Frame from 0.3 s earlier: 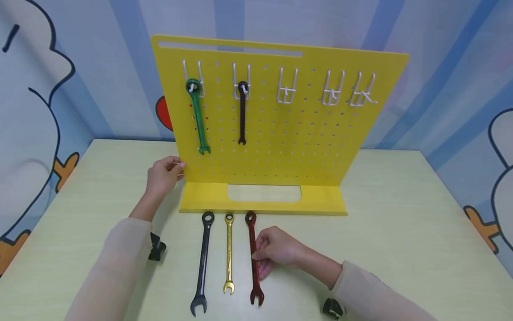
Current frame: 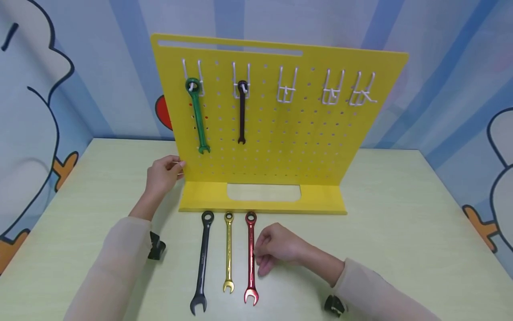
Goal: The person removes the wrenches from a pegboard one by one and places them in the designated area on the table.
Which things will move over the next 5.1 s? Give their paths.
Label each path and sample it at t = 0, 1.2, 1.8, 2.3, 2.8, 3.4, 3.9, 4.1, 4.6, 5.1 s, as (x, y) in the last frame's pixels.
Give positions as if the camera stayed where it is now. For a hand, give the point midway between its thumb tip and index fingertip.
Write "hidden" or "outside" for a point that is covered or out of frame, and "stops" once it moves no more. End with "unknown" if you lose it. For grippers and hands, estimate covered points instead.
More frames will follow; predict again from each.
right hand: (255, 247) (264, 225) (268, 215) (264, 201) (259, 188) (257, 171) (253, 151) (252, 145) (250, 132) (247, 129)

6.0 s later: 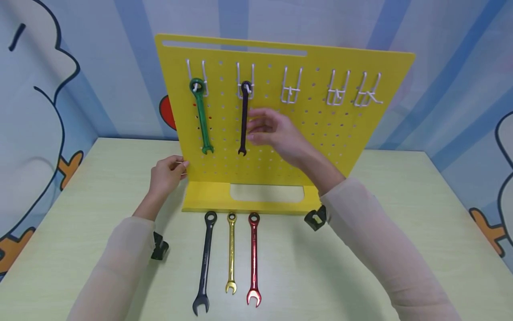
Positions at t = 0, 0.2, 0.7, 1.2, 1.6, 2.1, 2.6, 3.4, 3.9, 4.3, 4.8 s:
purple wrench: (244, 119) (245, 120) (250, 124) (252, 128) (252, 130) (253, 130) (255, 136) (267, 169) (271, 190) (275, 200) (278, 222)
right hand: (248, 131) (248, 133) (251, 135) (252, 139) (252, 140) (253, 140) (255, 146) (266, 173) (271, 191) (273, 200) (277, 218)

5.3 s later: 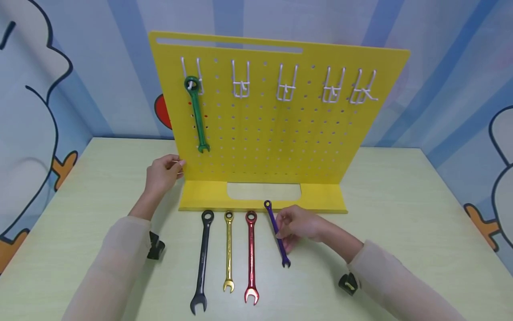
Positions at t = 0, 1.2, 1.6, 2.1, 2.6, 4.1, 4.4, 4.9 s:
purple wrench: (277, 234) (275, 245) stops
right hand: (275, 230) (274, 239) (274, 236) (276, 231) (277, 218) (265, 191) (258, 185) (245, 175)

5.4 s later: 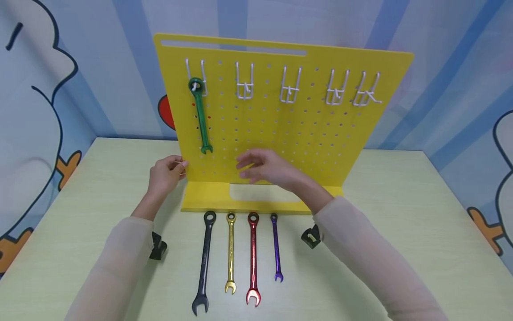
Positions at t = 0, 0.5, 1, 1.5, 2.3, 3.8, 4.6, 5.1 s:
green wrench: (201, 116) (201, 116) (201, 116) (201, 116) (201, 116) (201, 131) (203, 137) (203, 139)
right hand: (240, 168) (234, 156) (225, 146) (218, 142) (210, 138) (207, 142) (211, 149) (210, 150)

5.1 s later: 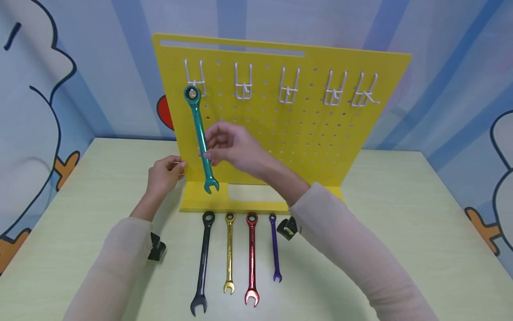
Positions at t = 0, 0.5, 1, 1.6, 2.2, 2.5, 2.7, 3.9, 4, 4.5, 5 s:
green wrench: (202, 139) (201, 139) (204, 145) (224, 164) (246, 186) (256, 197) (261, 202) (289, 222) (291, 224) (297, 235) (300, 250)
right hand: (209, 150) (208, 151) (211, 155) (230, 171) (250, 190) (258, 197) (262, 201) (287, 217) (288, 218) (294, 229) (298, 243)

